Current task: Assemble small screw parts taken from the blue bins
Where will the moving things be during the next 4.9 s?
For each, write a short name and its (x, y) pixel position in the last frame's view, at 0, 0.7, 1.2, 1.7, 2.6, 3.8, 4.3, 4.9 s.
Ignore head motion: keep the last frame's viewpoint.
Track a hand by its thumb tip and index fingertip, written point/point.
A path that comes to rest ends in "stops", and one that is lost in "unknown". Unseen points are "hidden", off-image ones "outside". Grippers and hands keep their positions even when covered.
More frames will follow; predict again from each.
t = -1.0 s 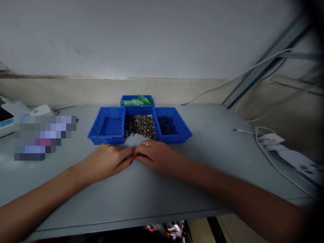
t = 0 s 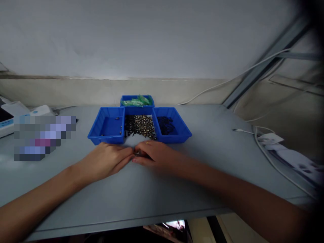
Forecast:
right hand: (134, 160)/(139, 158) (138, 160)/(139, 158) (135, 160)/(138, 155) (147, 190)/(154, 179) (137, 155)/(138, 158) (138, 153)/(142, 160) (139, 155)/(142, 160) (138, 156)/(137, 154)

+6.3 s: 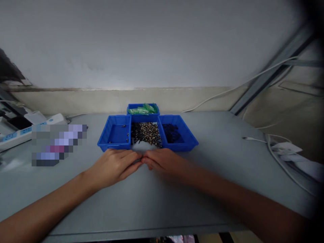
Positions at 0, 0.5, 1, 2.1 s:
left hand: (139, 164)/(137, 163) (139, 165)/(134, 166) (139, 166)/(143, 160) (140, 166)/(135, 166)

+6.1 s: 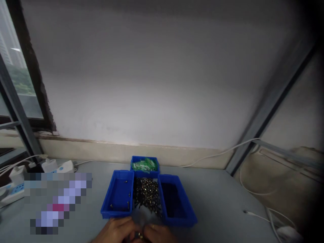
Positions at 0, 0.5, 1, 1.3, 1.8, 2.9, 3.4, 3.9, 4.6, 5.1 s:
small black screw with metal head: (140, 235) (130, 205) (124, 185) stops
small black screw with metal head: hidden hidden hidden (143, 239) (144, 239) (143, 239) (145, 240) outside (145, 236) (145, 238)
left hand: (139, 238)/(138, 237) (121, 198)/(125, 189) outside outside outside outside outside outside outside outside/(143, 242)

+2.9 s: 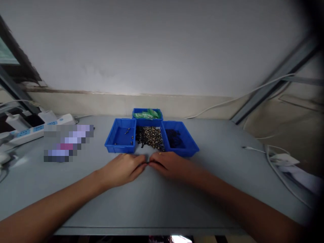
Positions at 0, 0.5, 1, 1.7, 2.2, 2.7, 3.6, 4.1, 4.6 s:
left hand: (146, 165)/(142, 167) (148, 167)/(146, 166) (146, 169)/(146, 170) (148, 165)/(145, 167) (148, 166)/(148, 165) (147, 166)/(149, 163) (146, 170)/(142, 169) (149, 171)/(148, 167) (145, 167)/(141, 165)

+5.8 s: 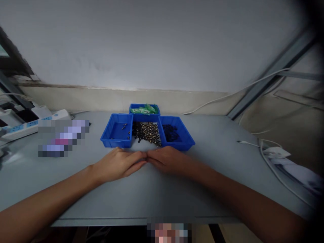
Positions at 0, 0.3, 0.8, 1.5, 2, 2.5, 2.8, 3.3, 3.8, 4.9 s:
left hand: (143, 164)/(145, 158) (144, 165)/(144, 161) (141, 165)/(139, 164) (142, 161)/(144, 161) (143, 160)/(141, 161) (141, 159)/(140, 160) (143, 162)/(140, 163) (140, 162)/(138, 164) (140, 161)/(138, 163) (143, 161)/(142, 162)

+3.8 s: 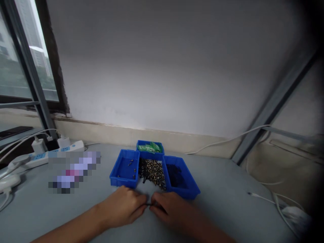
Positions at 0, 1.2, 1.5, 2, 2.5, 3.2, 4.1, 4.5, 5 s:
left hand: (144, 207)/(142, 210) (147, 208)/(146, 208) (144, 208)/(145, 209) (147, 208)/(144, 207) (149, 209)/(153, 211) (144, 209)/(142, 211) (146, 209)/(146, 210) (147, 207)/(144, 208) (150, 210)/(145, 211)

